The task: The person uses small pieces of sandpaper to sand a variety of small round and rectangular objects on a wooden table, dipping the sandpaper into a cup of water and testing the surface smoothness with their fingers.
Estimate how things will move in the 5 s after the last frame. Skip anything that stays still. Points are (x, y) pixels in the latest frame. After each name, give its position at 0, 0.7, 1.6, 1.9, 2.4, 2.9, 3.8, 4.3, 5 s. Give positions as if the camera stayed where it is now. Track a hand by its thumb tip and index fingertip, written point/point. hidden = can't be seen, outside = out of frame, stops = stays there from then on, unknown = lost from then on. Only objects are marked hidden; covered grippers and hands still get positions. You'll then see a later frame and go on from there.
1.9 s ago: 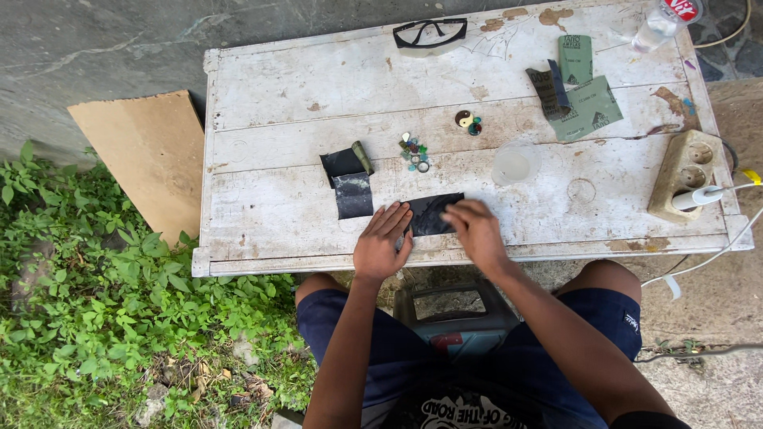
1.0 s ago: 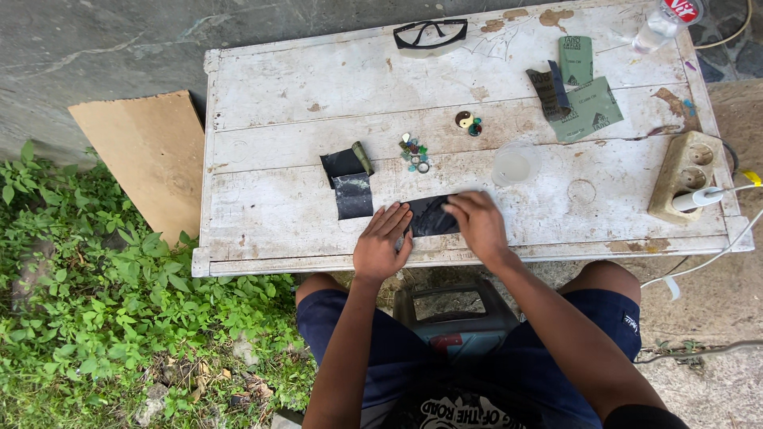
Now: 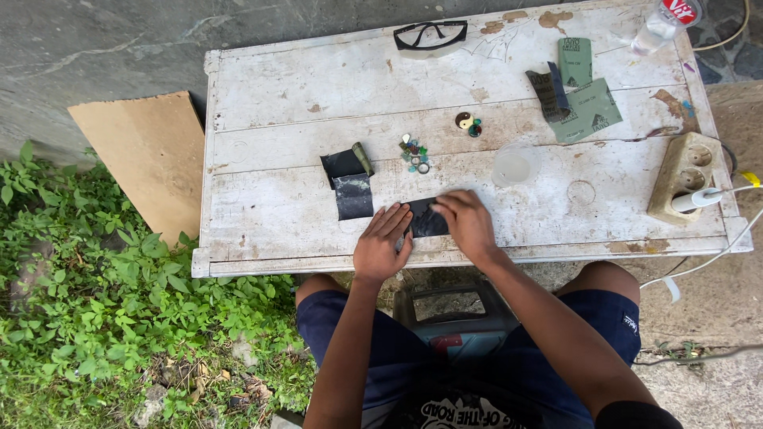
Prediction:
right hand: (432, 209)/(436, 200) (438, 207)/(442, 198) (430, 220)/(431, 212) (434, 222)/(435, 215) (439, 221)/(440, 213) (446, 217)/(447, 210) (453, 207)/(452, 201) (456, 207)/(455, 200) (451, 214)/(448, 207)

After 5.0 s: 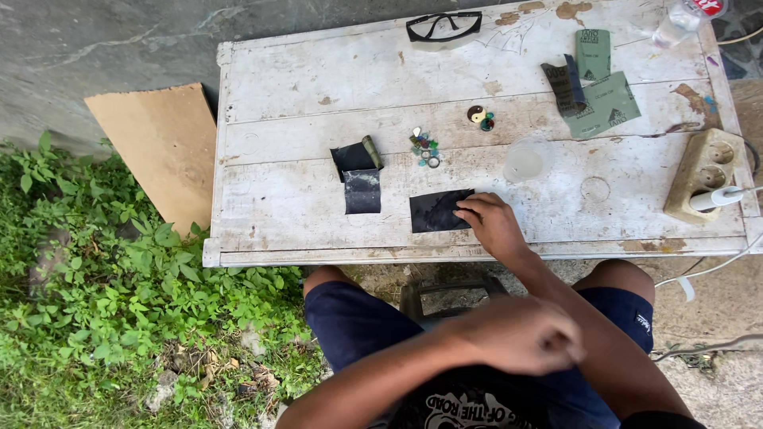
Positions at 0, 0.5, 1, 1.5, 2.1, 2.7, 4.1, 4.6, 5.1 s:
dark blue stone: hidden hidden hidden hidden (473, 188) (480, 236) (481, 247) (475, 250) (461, 218)
left hand: (573, 361)/(573, 356) (431, 249)/(422, 212) (420, 253)/(413, 212) stops
right hand: (460, 208)/(457, 201) (456, 212)/(455, 203) (455, 214)/(451, 203) (454, 214)/(451, 203) (480, 185)/(464, 186) (477, 243)/(479, 228) (469, 259)/(477, 241) (471, 255)/(467, 246) (454, 227)/(444, 205)

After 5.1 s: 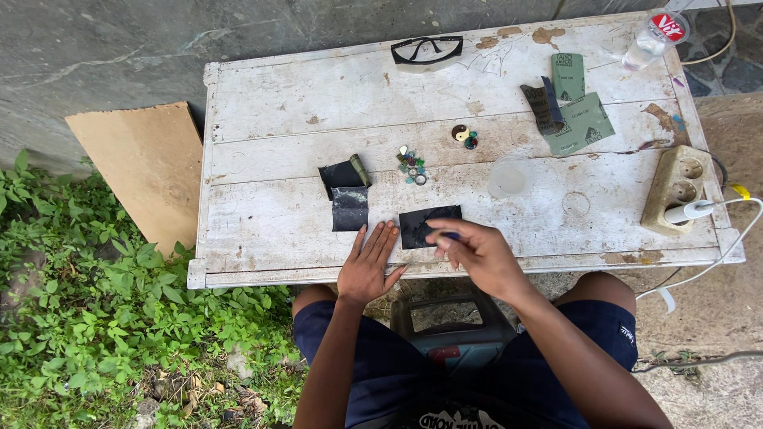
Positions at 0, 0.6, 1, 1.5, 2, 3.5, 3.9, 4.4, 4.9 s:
dark blue stone: (449, 236) (504, 179) hidden hidden hidden hidden hidden hidden (467, 177)
right hand: (443, 246)/(432, 223) (506, 183)/(507, 180) (515, 177)/(514, 181) (514, 180)/(514, 184) (509, 185)/(511, 184) (457, 182)/(462, 176) (448, 184)/(451, 175) (410, 158)/(398, 146) (412, 155)/(409, 150)

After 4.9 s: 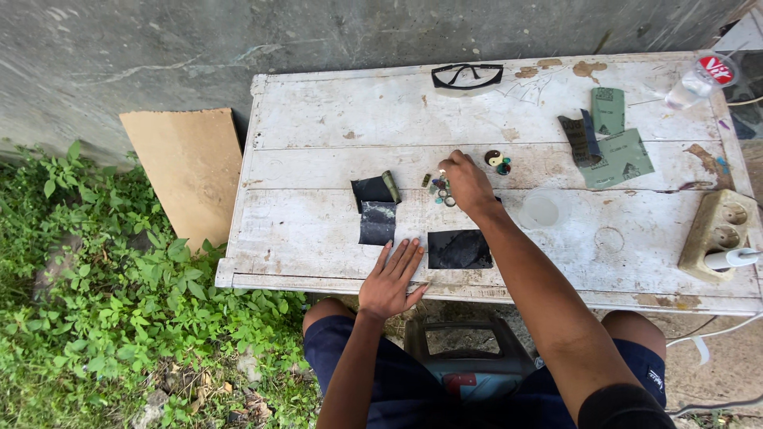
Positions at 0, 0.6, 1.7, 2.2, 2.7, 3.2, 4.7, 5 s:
right hand: (443, 175)/(441, 170) (451, 180)/(452, 173) (566, 194)/(561, 183) (541, 212)/(544, 217) (541, 209)/(544, 219) (540, 218)/(537, 220) (466, 252)/(460, 239) (467, 250)/(464, 238)

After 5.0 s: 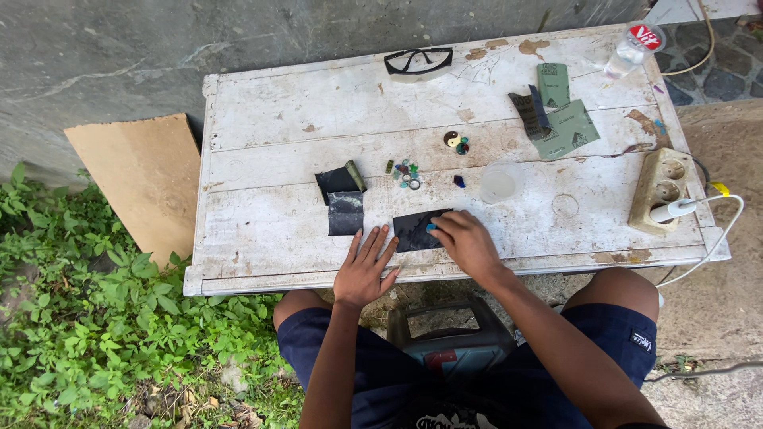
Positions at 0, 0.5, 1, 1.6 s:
right hand: (433, 229)/(430, 218) (426, 228)/(427, 222) (422, 243)/(419, 240) (429, 230)/(426, 226)

